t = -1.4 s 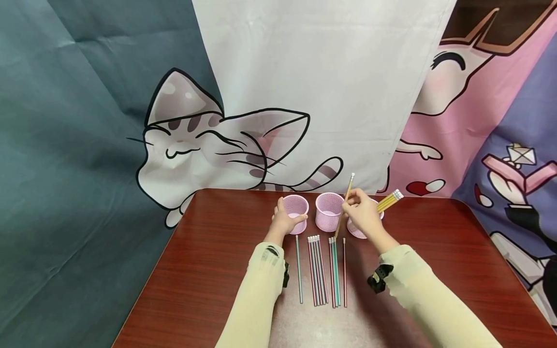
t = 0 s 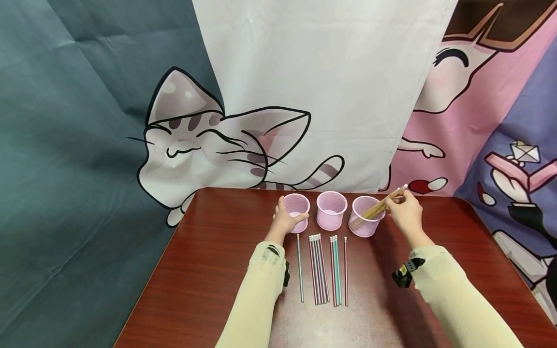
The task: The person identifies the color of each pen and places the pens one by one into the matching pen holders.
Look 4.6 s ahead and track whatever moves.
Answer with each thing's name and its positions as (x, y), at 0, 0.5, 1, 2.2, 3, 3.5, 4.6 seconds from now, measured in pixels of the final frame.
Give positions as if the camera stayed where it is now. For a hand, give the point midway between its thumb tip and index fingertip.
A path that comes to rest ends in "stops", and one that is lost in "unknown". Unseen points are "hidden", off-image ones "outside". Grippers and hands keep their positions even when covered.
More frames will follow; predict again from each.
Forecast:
teal pencil: (300, 268) (300, 268) (300, 268) (300, 268) (300, 268) (304, 270) (289, 198)
left hand: (294, 206) (294, 206) (294, 206) (290, 213) (299, 252) (300, 255) (284, 188)
right hand: (393, 198) (394, 206) (385, 213) (371, 212) stops

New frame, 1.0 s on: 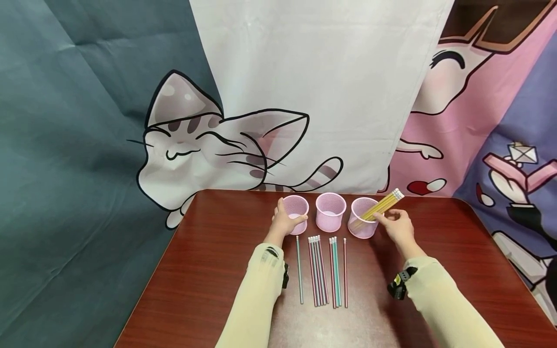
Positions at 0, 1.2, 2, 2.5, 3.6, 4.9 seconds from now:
teal pencil: (299, 271) (299, 271) (299, 269) (303, 272) (288, 199) (315, 204)
left hand: (293, 207) (289, 215) (298, 254) (299, 256) (282, 189) (308, 199)
right hand: (384, 214) (370, 213) stops

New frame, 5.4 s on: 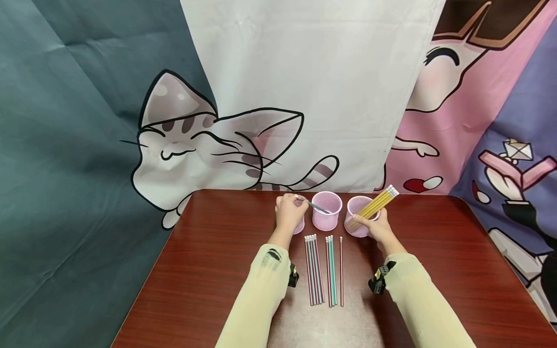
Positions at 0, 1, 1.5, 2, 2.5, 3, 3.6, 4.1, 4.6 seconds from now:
teal pencil: (310, 270) (310, 270) (310, 270) (310, 270) (311, 270) (310, 271) (315, 260) (318, 232) (323, 211)
left hand: (305, 202) (306, 197) (307, 254) (308, 257) (309, 256) (311, 257) (319, 248) (322, 221) (324, 203)

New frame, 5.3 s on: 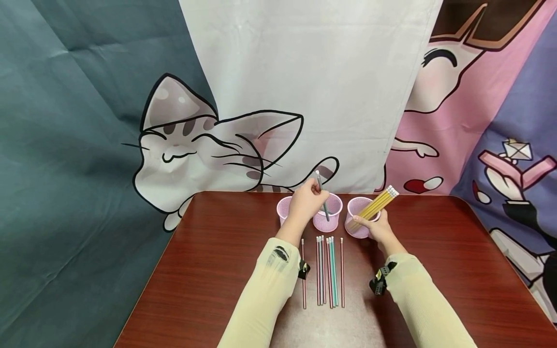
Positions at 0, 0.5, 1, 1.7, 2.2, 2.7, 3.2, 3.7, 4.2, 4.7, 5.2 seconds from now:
teal pencil: (323, 196) (320, 200) (320, 207) stops
teal pencil: (321, 271) (321, 271) (321, 271) (321, 271) (321, 271) (321, 271) (321, 273) (319, 274) (322, 269) (330, 255) (329, 229)
left hand: (321, 194) (319, 198) (318, 208) (317, 218) (318, 244) (318, 260) (322, 261) (322, 263) (324, 257) (331, 247) (329, 225)

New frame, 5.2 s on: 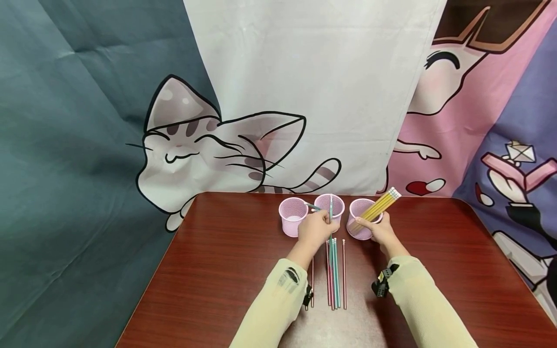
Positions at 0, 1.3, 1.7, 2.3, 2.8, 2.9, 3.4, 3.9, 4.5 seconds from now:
teal pencil: (331, 230) (323, 209) (325, 211) (321, 209) stops
left hand: (331, 227) (320, 209) (321, 210) (326, 208) (339, 258) (336, 261) (331, 266) (335, 267) (335, 260)

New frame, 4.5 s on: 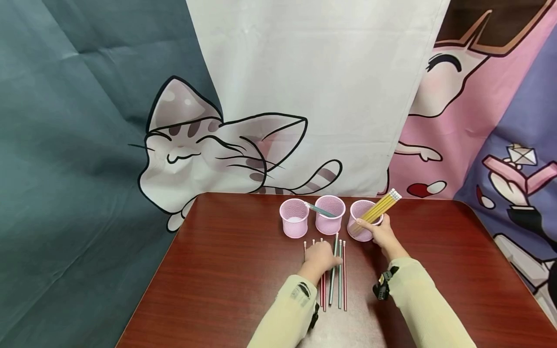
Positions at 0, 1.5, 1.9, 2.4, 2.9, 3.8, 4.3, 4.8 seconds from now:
teal pencil: (334, 269) (332, 228) (331, 223) (332, 212) (327, 205) (327, 214) stops
left hand: (336, 261) (334, 226) (331, 220) (331, 213) (327, 206) (330, 214) (328, 215) (327, 218)

